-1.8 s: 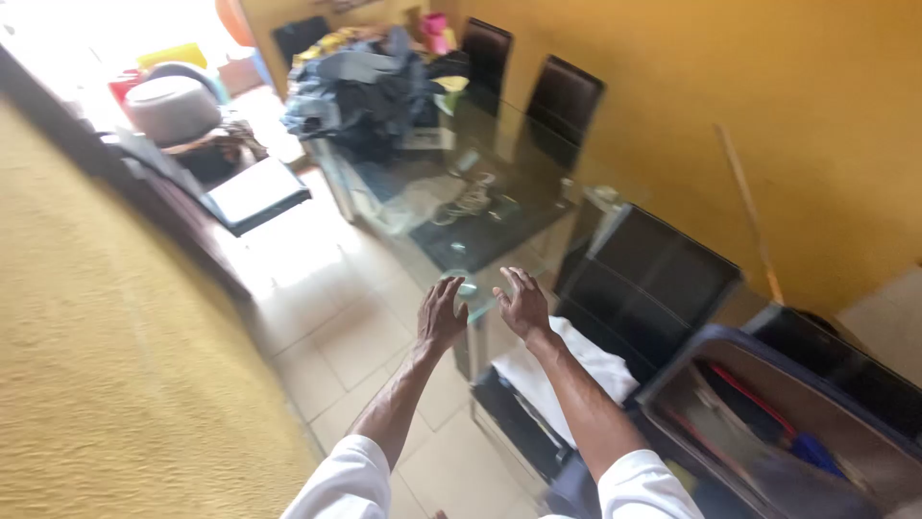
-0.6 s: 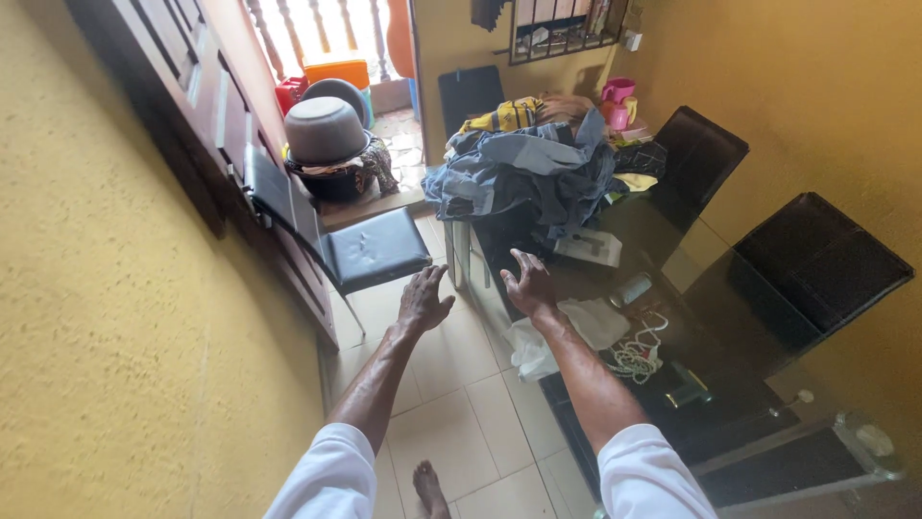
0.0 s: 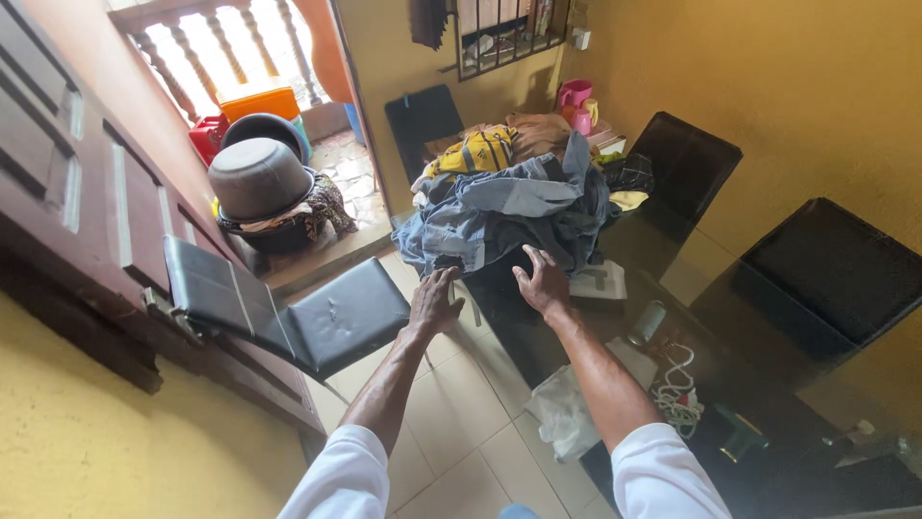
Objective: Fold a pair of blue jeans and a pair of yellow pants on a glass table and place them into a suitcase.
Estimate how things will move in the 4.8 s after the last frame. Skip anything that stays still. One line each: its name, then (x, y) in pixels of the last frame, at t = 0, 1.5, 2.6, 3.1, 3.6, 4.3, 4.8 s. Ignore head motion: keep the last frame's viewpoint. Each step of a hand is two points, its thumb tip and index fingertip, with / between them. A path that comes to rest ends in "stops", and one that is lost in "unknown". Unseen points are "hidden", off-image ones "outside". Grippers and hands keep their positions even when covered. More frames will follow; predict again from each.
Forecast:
light blue ripped jeans: (483, 213) (505, 206) (616, 260) (580, 329) (559, 362) (603, 404) (597, 477)
left hand: (462, 301)/(457, 268) (496, 201)/(502, 180) (651, 217)/(658, 210) (620, 359)/(647, 345) (549, 371)/(550, 352) (577, 392)/(603, 353) (512, 510)/outside
right hand: (514, 267)/(525, 244) (524, 206)/(545, 167) (694, 248)/(707, 228) (654, 339)/(664, 337) (669, 366)/(676, 362) (616, 419)/(630, 410) (627, 482)/(635, 467)

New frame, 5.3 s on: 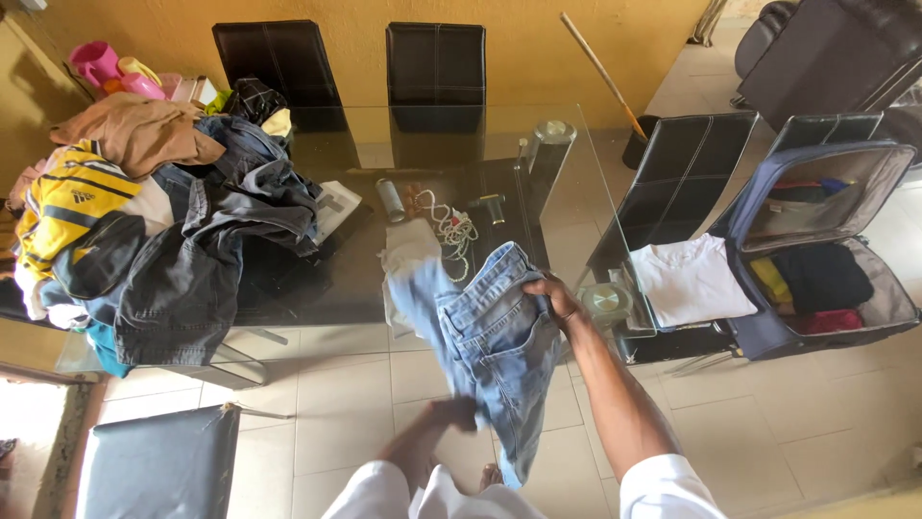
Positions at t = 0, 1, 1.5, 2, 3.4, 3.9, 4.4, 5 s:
light blue ripped jeans: (493, 339) (475, 302) (471, 322) (473, 311) (459, 275) (453, 227) (458, 235) (458, 235)
left hand: (484, 414)/(500, 391) (469, 301)/(478, 287) (409, 299)/(411, 287) (383, 282)/(386, 272) (379, 143)/(371, 142) (378, 82)/(368, 88) (431, 188)/(417, 168) (441, 302)/(423, 272)
right hand: (530, 288)/(512, 277) (481, 327)/(493, 285) (558, 280)/(555, 272) (582, 253)/(574, 244) (521, 131)/(521, 124) (510, 68)/(509, 62) (485, 153)/(487, 141) (504, 287)/(519, 259)

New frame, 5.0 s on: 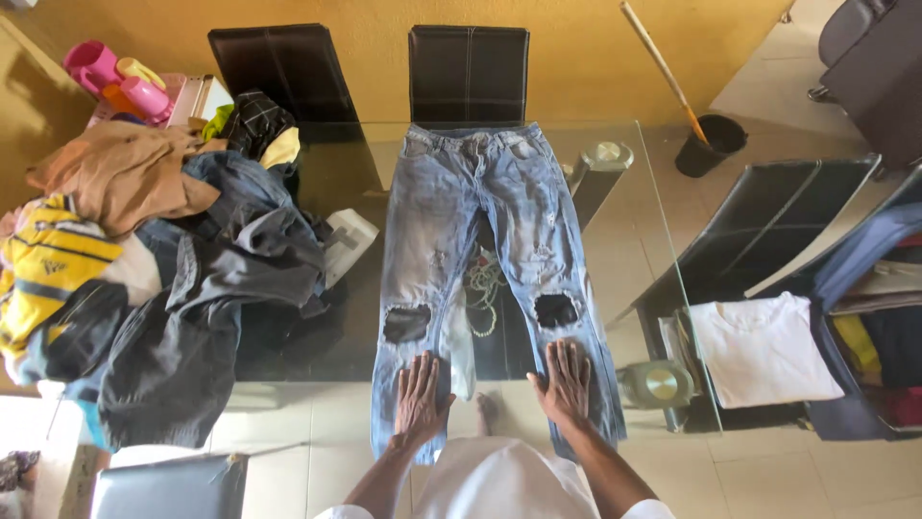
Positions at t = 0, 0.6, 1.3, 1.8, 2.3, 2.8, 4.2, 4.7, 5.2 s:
light blue ripped jeans: (486, 267) (480, 266) (475, 267) (475, 267) (506, 260) (509, 257) (438, 275) (429, 277) (418, 277)
left hand: (454, 395)/(433, 357) (439, 437)/(434, 421) (474, 432)/(469, 400) (520, 334)/(527, 307) (556, 256)/(565, 232) (590, 219)/(578, 202) (412, 253)/(396, 238) (391, 304)/(393, 309) (392, 384)/(384, 375)
right hand: (530, 375)/(551, 342) (548, 405)/(550, 395) (541, 417)/(547, 397) (556, 378)/(569, 364) (619, 417)/(641, 406) (624, 430)/(633, 429) (426, 434)/(441, 423) (430, 396)/(440, 396) (425, 407)/(430, 408)

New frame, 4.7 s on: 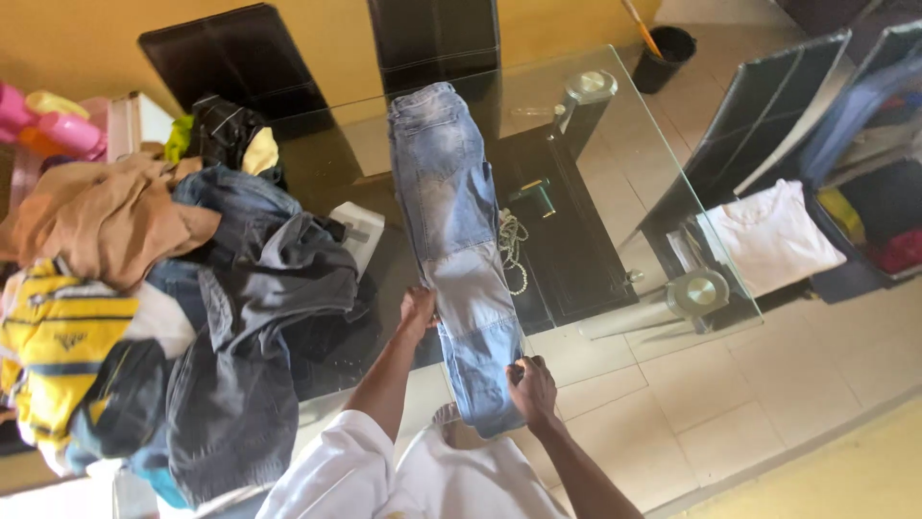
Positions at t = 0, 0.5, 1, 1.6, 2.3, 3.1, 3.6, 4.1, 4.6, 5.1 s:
light blue ripped jeans: (461, 252) (451, 256) (454, 266) (457, 275) (466, 291) (462, 287) (454, 269) (456, 265) (460, 272) (460, 272)
left hand: (432, 289)/(435, 295) (460, 367)/(446, 362) (463, 435)/(454, 441) (482, 455)/(465, 441) (484, 476)/(490, 456) (472, 375)/(464, 357) (453, 246)/(439, 225) (446, 209)/(427, 189) (446, 222)/(427, 197) (461, 312)/(444, 280)
right hand: (508, 368)/(517, 365) (507, 380)/(510, 379) (519, 429)/(535, 415) (518, 437)/(528, 422) (527, 463)/(518, 440) (513, 346)/(510, 336) (495, 218)/(491, 221) (511, 197)/(513, 200) (497, 206)/(513, 189) (478, 288)/(482, 260)

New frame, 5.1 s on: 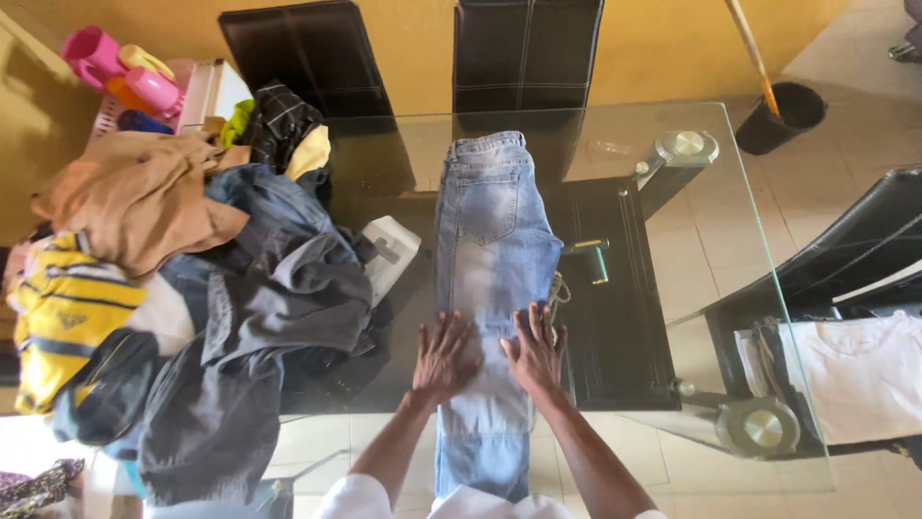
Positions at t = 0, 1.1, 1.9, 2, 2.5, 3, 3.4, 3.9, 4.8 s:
light blue ripped jeans: (490, 310) (492, 339) (483, 325) (480, 306) (480, 251) (477, 232) (479, 222) (479, 222) (494, 285)
left hand: (478, 362)/(468, 321) (465, 518)/(456, 499) (431, 355)/(454, 341) (427, 315)/(450, 304) (442, 204)/(457, 197) (449, 163)/(457, 168) (484, 197)/(481, 165) (472, 256)/(463, 223) (475, 359)/(443, 325)
right hand: (503, 341)/(516, 311) outside/(510, 510) (554, 364)/(528, 352) (563, 315)/(524, 311) (552, 184)/(517, 194) (529, 135)/(511, 156) (480, 179)/(488, 160) (480, 266)/(493, 232) (528, 345)/(550, 308)

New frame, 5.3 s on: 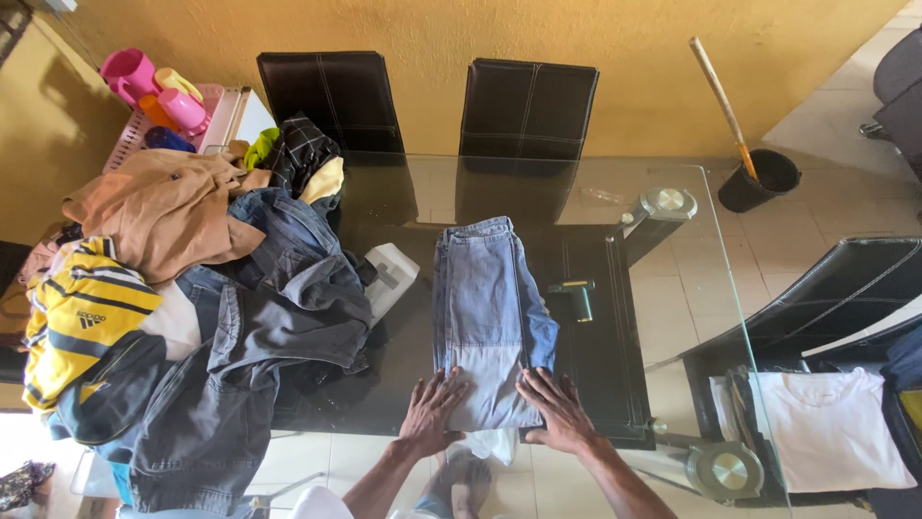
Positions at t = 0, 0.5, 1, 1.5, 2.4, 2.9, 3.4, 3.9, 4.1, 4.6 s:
light blue ripped jeans: (487, 326) (480, 285) (474, 270) (476, 264) (472, 272) (521, 311) (677, 412) (830, 509) (848, 501) (841, 444)
left hand: (464, 442)/(467, 383) (452, 339)/(446, 305) (445, 260)/(440, 258) (449, 252)/(425, 225) (449, 275)/(431, 267) (498, 299)/(490, 288) (659, 381)/(640, 353) (816, 469)/(783, 437) (828, 456)/(786, 435) (812, 414)/(763, 403)
right hand: (526, 442)/(516, 382) (512, 349)/(515, 321) (507, 256)/(514, 258) (493, 244)/(514, 213) (500, 267)/(531, 257) (551, 309)/(558, 307) (719, 429)/(719, 421) outside outside (906, 434)/(916, 429)

